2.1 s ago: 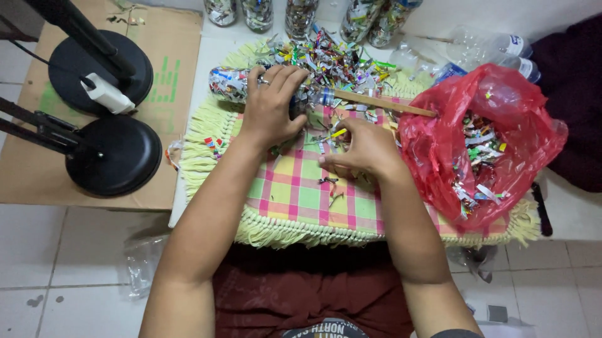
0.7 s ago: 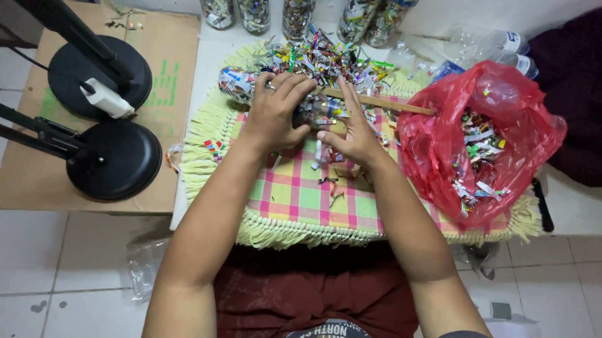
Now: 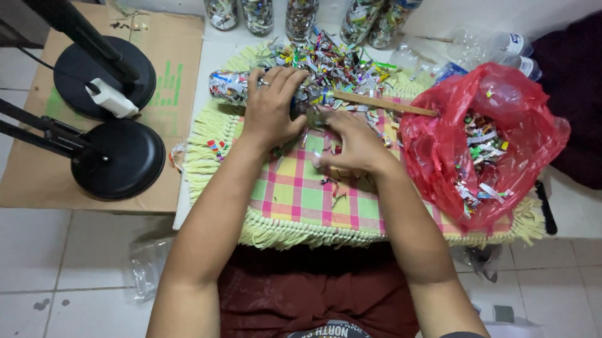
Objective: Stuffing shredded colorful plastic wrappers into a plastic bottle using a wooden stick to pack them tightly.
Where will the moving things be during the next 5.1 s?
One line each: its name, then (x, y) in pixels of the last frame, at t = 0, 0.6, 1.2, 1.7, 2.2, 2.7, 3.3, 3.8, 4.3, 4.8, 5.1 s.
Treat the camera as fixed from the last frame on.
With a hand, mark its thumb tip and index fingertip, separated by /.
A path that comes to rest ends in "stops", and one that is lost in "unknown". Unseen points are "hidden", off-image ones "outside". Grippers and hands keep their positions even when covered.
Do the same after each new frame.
pinch of red and silver shredded wrappers: hidden (328, 130) (339, 125) (347, 116) (333, 115) (322, 135) (320, 133) (341, 108) (340, 108) (332, 110) (334, 109)
left hand: (299, 111)/(307, 72) (304, 114)/(305, 74) (305, 114)/(306, 74) (304, 113)/(305, 73) (305, 113)/(306, 73) (305, 114)/(306, 73) (305, 114)/(306, 73) (305, 115)/(307, 74) (302, 119)/(314, 79) (299, 120)/(311, 80) (306, 121)/(316, 81)
right hand: (320, 158)/(321, 116) (329, 142)/(327, 112) (333, 129)/(332, 109) (345, 124)/(350, 92) (336, 113)/(330, 108) (317, 158)/(318, 126) (322, 136)/(317, 130) (337, 112)/(343, 105) (338, 112)/(342, 105) (331, 119)/(328, 109) (325, 133)/(314, 106)

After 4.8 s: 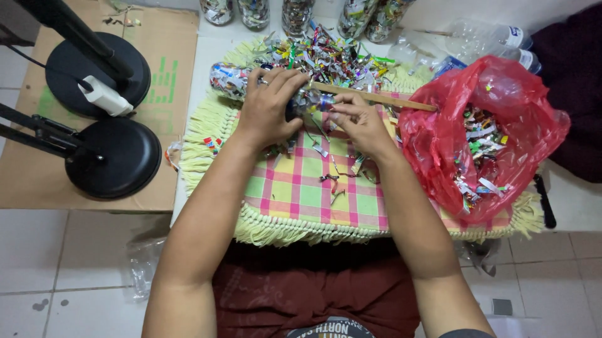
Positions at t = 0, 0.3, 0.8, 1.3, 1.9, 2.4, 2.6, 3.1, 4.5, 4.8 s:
left hand: (296, 117)/(308, 76) (303, 117)/(313, 77) (303, 116)/(312, 74) (304, 116)/(313, 72) (302, 117)/(311, 73) (302, 116)/(312, 74) (302, 115)/(310, 72) (309, 113)/(307, 71) stops
right hand: (329, 116)/(326, 105) (323, 129)/(312, 102) (332, 118)/(323, 103) (338, 109)/(339, 97) (341, 106)/(343, 97) (337, 102)/(342, 95) (336, 104)/(332, 98) (364, 91)/(348, 98) (329, 127)/(311, 124) (330, 125)/(322, 129)

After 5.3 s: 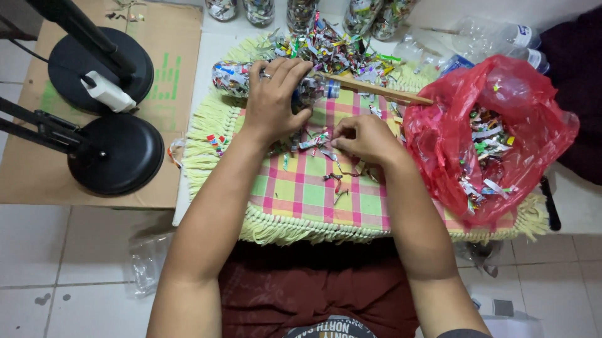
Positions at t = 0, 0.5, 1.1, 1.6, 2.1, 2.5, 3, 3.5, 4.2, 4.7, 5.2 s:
pinch of green and white shredded wrappers: (318, 141) (316, 139) (325, 129) (322, 137) (317, 137) (321, 134) (316, 131) (317, 130) (315, 132) (341, 103) (335, 107)
left hand: (310, 109)/(310, 64) (309, 109)/(310, 65) (308, 108)/(310, 65) (309, 109)/(309, 65) (309, 109)/(310, 65) (308, 108)/(309, 65) (307, 108)/(310, 65) (307, 108)/(309, 65) (308, 109)/(310, 65) (307, 113)/(317, 70) (309, 119)/(320, 76)
right hand: (335, 142)/(332, 143) (321, 136)/(322, 114) (324, 130)/(324, 123) (333, 124)/(330, 103) (317, 148)/(315, 130) (318, 141)/(318, 131) (318, 135)/(318, 130) (315, 130)/(315, 123) (317, 130)/(315, 127) (343, 103)/(346, 96) (331, 123)/(325, 113)

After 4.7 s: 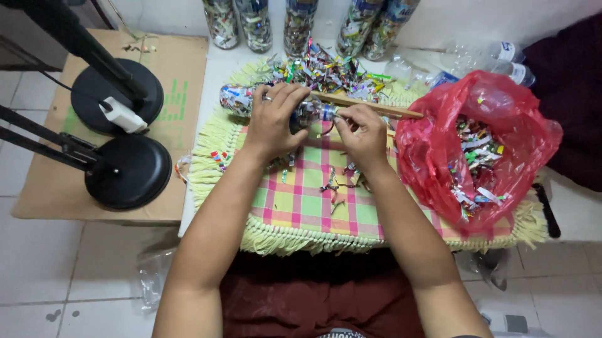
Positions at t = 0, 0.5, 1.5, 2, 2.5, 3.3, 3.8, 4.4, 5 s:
plastic bottle stuffed with wrappers: (276, 106) (278, 107) (278, 106) (275, 101) (266, 98) (261, 90) stops
clump of multicolored shredded wrappers: hidden hidden hidden hidden hidden (297, 130) (291, 130) (320, 128) (320, 134)
left hand: (303, 128)/(310, 89) (305, 134)/(313, 95) (304, 130)/(310, 92) (301, 126)/(305, 87) (297, 120)/(294, 78) (296, 105)/(283, 70) (295, 106)/(285, 71) stops
right hand: (336, 118)/(338, 112) (325, 137)/(320, 128) (337, 134)/(324, 122) (349, 127)/(334, 116) (316, 150)/(313, 144) (298, 142)/(299, 138) (292, 141)/(290, 130) (328, 130)/(328, 123) (322, 147)/(327, 131)

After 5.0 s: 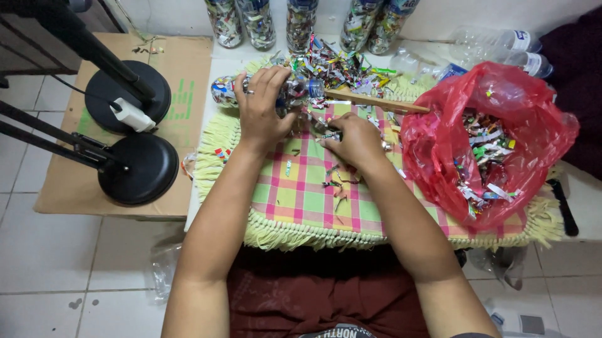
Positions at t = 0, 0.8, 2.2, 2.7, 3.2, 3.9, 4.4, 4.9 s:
plastic bottle stuffed with wrappers: (265, 90) (276, 99) (277, 100) (264, 92) (264, 92) (265, 93) (276, 98) (274, 98)
clump of multicolored shredded wrappers: (325, 131) (341, 105) (336, 110) hidden hidden hidden hidden hidden
pinch of silvery shredded wrappers: hidden hidden hidden (318, 132) (318, 132) (315, 137) (336, 117) (325, 112)
left hand: (299, 105)/(289, 71) (300, 119)/(304, 81) (304, 118)/(306, 83) (295, 113)/(293, 73) (291, 114)/(291, 75) (292, 115)/(293, 74) (304, 125)/(308, 83) (302, 126)/(307, 85)
right hand: (326, 144)/(331, 127) (337, 106)/(342, 103) (349, 109)/(330, 107) (332, 125)/(335, 141) (333, 132)/(337, 116) (319, 145)/(313, 139) (339, 115)/(333, 107) (327, 128)/(325, 122)

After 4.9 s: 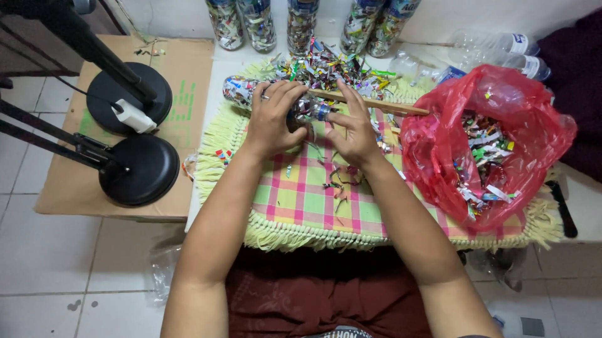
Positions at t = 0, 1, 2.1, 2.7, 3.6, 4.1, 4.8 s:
right hand: (328, 130)/(325, 124) (337, 114)/(331, 112) (333, 114)/(349, 104) (338, 117)/(326, 123) (344, 115)/(344, 100) (335, 121)/(333, 109) (317, 130)/(317, 117)

